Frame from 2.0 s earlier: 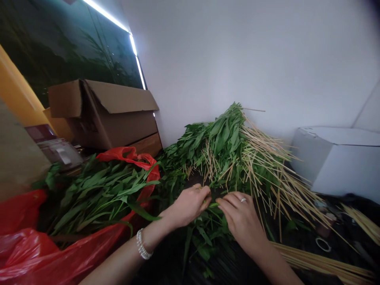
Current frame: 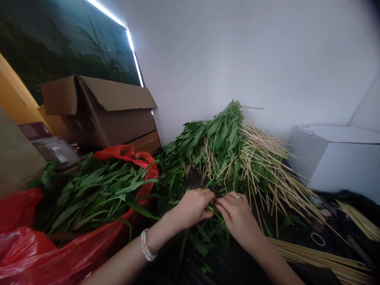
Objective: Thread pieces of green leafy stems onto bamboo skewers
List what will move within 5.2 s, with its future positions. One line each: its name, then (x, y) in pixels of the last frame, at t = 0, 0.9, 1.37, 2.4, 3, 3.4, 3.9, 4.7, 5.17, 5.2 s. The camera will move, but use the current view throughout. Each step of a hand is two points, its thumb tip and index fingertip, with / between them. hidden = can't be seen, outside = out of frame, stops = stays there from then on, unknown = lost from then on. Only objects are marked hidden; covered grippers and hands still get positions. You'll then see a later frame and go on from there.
leafy green stem: (211, 208) (206, 206) (213, 204) (178, 153) hidden hidden hidden hidden hidden hidden
long leafy green stem: hidden hidden hidden (197, 215) (201, 192) (207, 191) (212, 190) (203, 183) (212, 188) (213, 188)
left hand: (210, 209)/(211, 205) (204, 185)/(204, 186) (223, 196)/(221, 194) (180, 150)/(178, 144) (186, 180)/(183, 167) (182, 173)/(186, 169) (199, 192)/(202, 176) (169, 167)/(173, 169) (203, 184)/(206, 182) (202, 184)/(206, 182)
right hand: (219, 204)/(217, 208) (226, 197)/(221, 200) (223, 198)/(219, 197) (232, 211)/(227, 217) (234, 194)/(230, 188) (231, 196)/(230, 192) (236, 196)/(234, 192) (234, 192)/(232, 196) (230, 196)/(226, 197) (230, 197)/(226, 197)

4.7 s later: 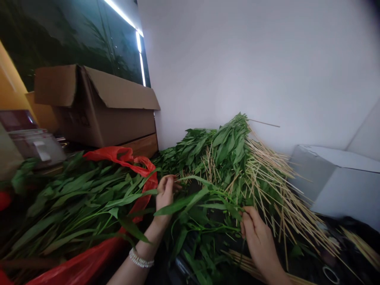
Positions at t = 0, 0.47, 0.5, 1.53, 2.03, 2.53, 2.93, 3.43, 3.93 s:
long leafy green stem: (208, 199) (219, 206) (219, 206) (206, 202) (202, 211) (197, 214) (212, 221) (203, 223) (210, 228)
left hand: (172, 177)/(176, 180) (211, 202)/(214, 200) (210, 202)/(214, 199) (172, 176)/(172, 175) unknown
right hand: (243, 213)/(239, 217) (239, 218)/(234, 218) (239, 219)/(233, 218) (240, 216)/(234, 221) (235, 217)/(230, 215) (232, 224)/(225, 216) (230, 227)/(222, 220) (230, 226)/(225, 224) (227, 227)/(221, 221)

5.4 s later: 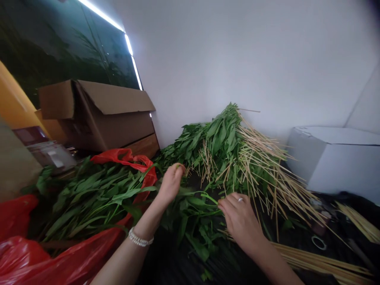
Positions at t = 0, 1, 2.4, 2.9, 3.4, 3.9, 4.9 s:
long leafy green stem: (201, 203) (209, 210) (200, 198) (199, 196) (193, 198) (195, 197) (202, 203)
left hand: (180, 167)/(185, 174) (209, 200)/(211, 205) (171, 181)/(172, 180) (182, 196)/(180, 190) (172, 188)/(171, 192) (174, 187)/(177, 187) (192, 205)/(197, 202)
right hand: (222, 205)/(219, 211) (216, 210)/(214, 219) (231, 202)/(224, 199) (231, 201)/(226, 197) (231, 202)/(226, 203) (229, 202)/(224, 205) (231, 203)/(223, 201)

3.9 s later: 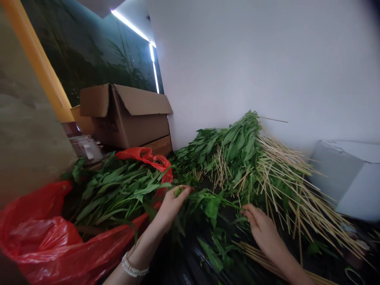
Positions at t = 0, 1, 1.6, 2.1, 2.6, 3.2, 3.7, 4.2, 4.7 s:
long leafy green stem: (211, 202) (218, 208) (217, 209) (212, 204) (210, 210) (217, 215) (209, 213) (218, 216) (211, 208)
left hand: (192, 188)/(193, 189) (209, 209)/(213, 207) (207, 211)/(212, 210) outside (219, 250)/(224, 256) (207, 219)/(209, 219) (193, 185)/(196, 189) (215, 218)/(218, 219) (190, 187)/(193, 192)
right hand: (246, 211)/(241, 214) (250, 213)/(241, 210) (246, 218)/(236, 212) (247, 212)/(240, 208) (246, 215)/(237, 210) (244, 218)/(233, 213) (244, 216)/(234, 212) (243, 218)/(231, 212) (240, 215)/(235, 214)

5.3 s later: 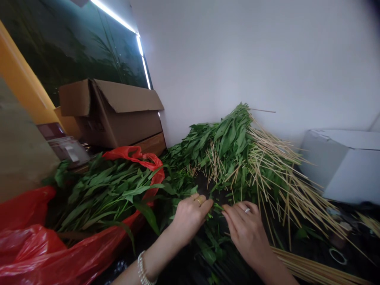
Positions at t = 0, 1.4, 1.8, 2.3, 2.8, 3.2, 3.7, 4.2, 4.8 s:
long leafy green stem: (211, 210) (220, 213) (206, 201) (189, 191) hidden hidden hidden hidden hidden
small green leafy sprig: hidden hidden hidden hidden (210, 192) (210, 192) (210, 192) (210, 192) (213, 200)
left hand: (209, 209)/(210, 206) (222, 212)/(222, 212) (194, 171)/(195, 177) (198, 176)/(195, 172) (205, 181)/(201, 171) (210, 245)/(214, 241) (209, 203)/(207, 200) (206, 223)/(213, 218) (206, 221)/(214, 221)
right hand: (226, 211)/(221, 210) (231, 210)/(226, 216) (242, 200)/(235, 201) (252, 194)/(245, 193) (252, 207)/(249, 210) (250, 225)/(243, 225) (256, 222)/(252, 220) (234, 205)/(228, 203) (232, 204)/(227, 205)

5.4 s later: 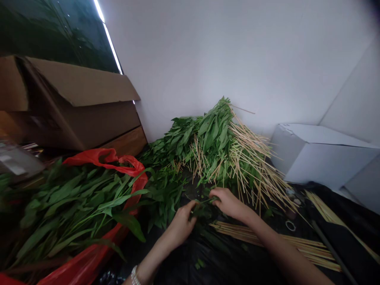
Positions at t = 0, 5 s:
left hand: (194, 216)/(204, 209) outside/(72, 278)
right hand: (216, 202)/(210, 201) outside

